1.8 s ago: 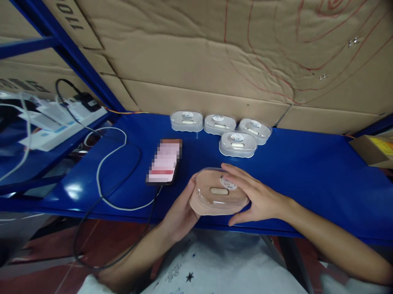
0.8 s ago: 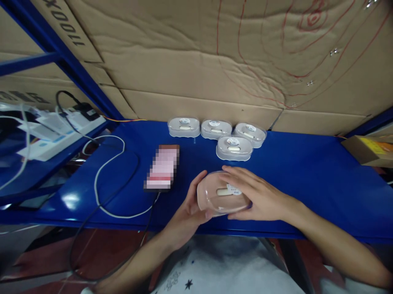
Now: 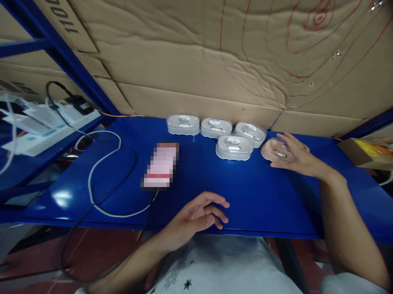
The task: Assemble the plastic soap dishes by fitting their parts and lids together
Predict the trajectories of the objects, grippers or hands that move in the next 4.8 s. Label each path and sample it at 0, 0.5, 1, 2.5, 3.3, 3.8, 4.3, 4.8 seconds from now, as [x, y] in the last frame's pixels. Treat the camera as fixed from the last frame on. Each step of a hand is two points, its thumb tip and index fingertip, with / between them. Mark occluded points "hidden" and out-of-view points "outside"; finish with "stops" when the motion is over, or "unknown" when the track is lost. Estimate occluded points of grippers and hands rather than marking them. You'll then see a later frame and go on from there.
grey slotted soap dish tray: [234, 149] [227, 169] [232, 196] [223, 199] [233, 169] [232, 169] [239, 165] [219, 193]
clear lid with sticker: [235, 144] [227, 164] [231, 184] [237, 149] stops
cream soap dish base: [234, 149] [227, 169] [233, 203] [222, 211] [224, 207] [214, 201] [214, 199] [218, 192]
left hand: [216, 216]/[225, 203] [222, 234]/[228, 206] [219, 223]/[217, 187] [220, 221]/[210, 181] [219, 233]/[216, 192] [206, 199]/[206, 179] [202, 191]/[205, 180] [199, 184]/[211, 180]
right hand: [270, 160]/[275, 136] [237, 181]/[235, 161] [248, 191]/[237, 176] [232, 217]/[224, 198] [237, 235]/[222, 193] [235, 198]/[224, 173] [238, 183]/[232, 168] [222, 220]/[212, 201]

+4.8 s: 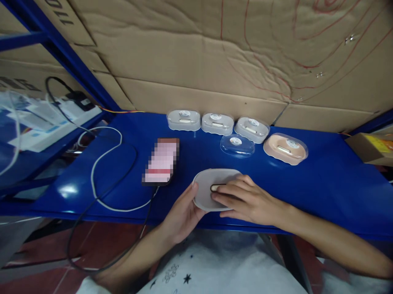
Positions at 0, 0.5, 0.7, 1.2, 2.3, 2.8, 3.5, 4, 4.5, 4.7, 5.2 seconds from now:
pink slotted soap dish tray: [286, 149] [286, 149] [286, 149] [286, 149] [286, 149] [286, 149] [272, 164] [220, 199] [226, 212] [221, 205] [222, 202]
clear lid with sticker: [287, 146] [287, 146] [287, 146] [287, 146] [287, 146] [287, 146] [275, 159] [229, 180] [232, 167] [238, 163] [238, 163]
cream soap dish base: [284, 149] [284, 149] [284, 149] [284, 149] [284, 149] [280, 156] [273, 165] [221, 198] [226, 211] [221, 204] [217, 216]
grey slotted soap dish tray: [219, 189] [217, 192] [219, 195] [216, 191] [221, 171] [232, 142] stops
clear lid with sticker: [237, 145] [237, 146] [239, 154] [217, 182] [222, 167] [232, 138] stops
cream soap dish base: [217, 189] [217, 191] [219, 193] [216, 190] [222, 171] [232, 142] stops
left hand: [199, 180]/[211, 176] [200, 183]/[209, 176] [201, 185]/[211, 178] [195, 176]/[211, 172] [192, 178]/[198, 164] [199, 183]/[208, 169] [209, 197]/[215, 176] [220, 227]/[207, 177] [219, 243]/[217, 189] [216, 232]/[209, 184] [216, 233]/[204, 178]
right hand: [223, 216]/[212, 197] [242, 164]/[241, 142] [240, 167]/[239, 144] [228, 209]/[219, 176] [231, 189]/[225, 161] [262, 152]/[262, 129] [269, 175]/[272, 145] [228, 212]/[223, 168] [228, 190]/[223, 162] [232, 237]/[215, 197] [229, 225]/[216, 196]

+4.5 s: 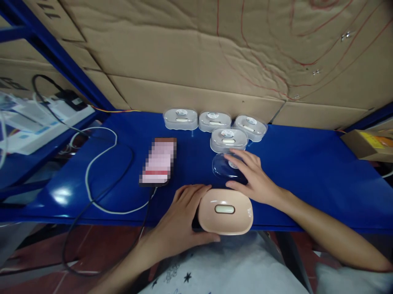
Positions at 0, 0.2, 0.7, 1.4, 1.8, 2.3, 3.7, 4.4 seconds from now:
pink slotted soap dish tray: [225, 212] [220, 204] [221, 201] [235, 183] [232, 190] [226, 201] [218, 198] [216, 192]
clear lid with sticker: [230, 166] [236, 162] [236, 162] [236, 162] [236, 162] [236, 162] [234, 171] [217, 188]
cream soap dish base: [225, 210] [220, 204] [216, 216] [223, 225] [220, 237] [213, 210] [218, 197] [215, 191]
left hand: [218, 242]/[215, 188] [215, 231]/[208, 184] [216, 232]/[202, 177] [220, 258]/[222, 213] [211, 267]/[216, 227] [211, 232]/[194, 193] [197, 188]/[203, 174] [196, 184]/[201, 172]
right hand: [226, 189]/[221, 161] [231, 236]/[213, 197] [228, 224]/[214, 195] [238, 204]/[226, 176] [237, 215]/[223, 183] [236, 233]/[219, 195] [240, 189]/[232, 166] [227, 213]/[217, 184]

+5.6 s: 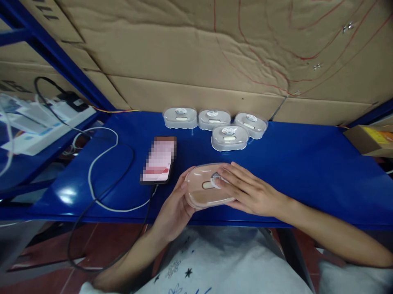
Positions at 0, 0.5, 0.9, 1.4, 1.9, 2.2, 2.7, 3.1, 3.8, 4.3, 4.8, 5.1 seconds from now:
pink slotted soap dish tray: [211, 187] [212, 188] [212, 190] [213, 195] [215, 199] [215, 196] [215, 195] [215, 194] [221, 177] [219, 164] [214, 163] [200, 150]
clear lid with sticker: [212, 183] [212, 185] [215, 186] [219, 195] [222, 199] [222, 194] [221, 192] [218, 187] [222, 172] [220, 159] [214, 158] [200, 145]
cream soap dish base: [210, 185] [211, 187] [212, 188] [213, 194] [216, 197] [216, 195] [215, 194] [214, 193] [221, 177] [219, 164] [214, 163] [200, 150]
grey slotted soap dish tray: [230, 139] [230, 139] [230, 139] [230, 139] [230, 139] [230, 139] [230, 139] [230, 139] [230, 139] [230, 139] [250, 147] [243, 164]
clear lid with sticker: [230, 134] [230, 134] [230, 134] [230, 134] [230, 134] [230, 134] [230, 134] [230, 134] [230, 134] [230, 134] [252, 144] [247, 159]
cream soap dish base: [230, 139] [230, 139] [230, 139] [230, 139] [230, 139] [230, 139] [230, 139] [230, 139] [230, 139] [230, 139] [251, 149] [242, 166]
left hand: [190, 180]/[195, 168] [189, 183]/[195, 170] [208, 206]/[197, 172] [215, 222]/[204, 177] [212, 221]/[205, 179] [212, 230]/[203, 175] [215, 224]/[203, 173] [195, 194]/[201, 173] [206, 198]/[193, 166] [215, 214]/[222, 189] [228, 202]/[225, 171] [224, 199]/[206, 160]
right hand: [227, 201]/[216, 182] [229, 199]/[214, 183] [226, 211]/[210, 191] [228, 206]/[215, 194] [230, 220]/[216, 186] [231, 223]/[219, 175] [229, 220]/[217, 173] [233, 230]/[224, 179] [232, 194]/[220, 173] [249, 151]/[244, 129] [243, 157]/[246, 136] [243, 175]/[240, 152]

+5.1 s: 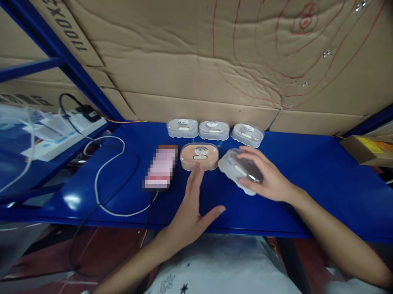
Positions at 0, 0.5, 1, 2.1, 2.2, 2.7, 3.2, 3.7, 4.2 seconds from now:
pink slotted soap dish tray: [200, 158] [198, 158] [198, 158] [198, 158] [198, 158] [198, 158] [198, 158] [203, 178] [206, 189]
clear lid with sticker: [200, 154] [199, 154] [199, 154] [199, 154] [199, 154] [199, 154] [199, 154] [201, 173] [203, 162]
cream soap dish base: [200, 158] [199, 158] [199, 158] [199, 158] [199, 158] [199, 158] [199, 158] [202, 177] [205, 188]
grey slotted soap dish tray: [239, 171] [226, 204] [224, 202] [235, 170] [238, 169] [238, 169] [243, 165] stops
clear lid with sticker: [243, 167] [236, 172] [230, 149] stops
cream soap dish base: [239, 174] [225, 203] [224, 201] [228, 201] [230, 200] [233, 200] [255, 213] stops
left hand: [221, 206]/[204, 167] [222, 226]/[212, 179] [223, 225]/[214, 182] [216, 216]/[225, 200] [217, 214]/[221, 195] [217, 214]/[220, 198] [220, 220]/[223, 211] [207, 202]/[199, 176] [209, 202]/[202, 175]
right hand: [240, 183]/[236, 160] [237, 190]/[229, 167] [236, 193]/[227, 182] [235, 193]/[225, 171] [231, 208]/[220, 184] [228, 198]/[219, 175] [211, 182]/[202, 163] [211, 190]/[195, 167] [212, 174]/[204, 157]

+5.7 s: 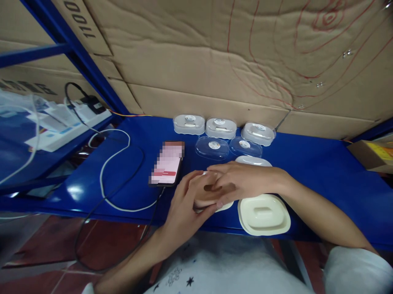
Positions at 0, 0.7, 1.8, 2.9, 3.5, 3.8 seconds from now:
pink slotted soap dish tray: [212, 189] [209, 167] stops
clear lid with sticker: [212, 148] [212, 148] [211, 144] [212, 143] [210, 161] [207, 164]
left hand: [216, 201]/[210, 174] [220, 222]/[227, 221] [217, 214]/[217, 189] [215, 207]/[217, 194] [222, 220]/[223, 207] [219, 214]/[220, 201]
right hand: [216, 207]/[217, 198] [213, 184]/[203, 163] [210, 155]/[205, 143] [211, 158]/[208, 138] [210, 175]/[204, 153] [209, 178]/[200, 159]

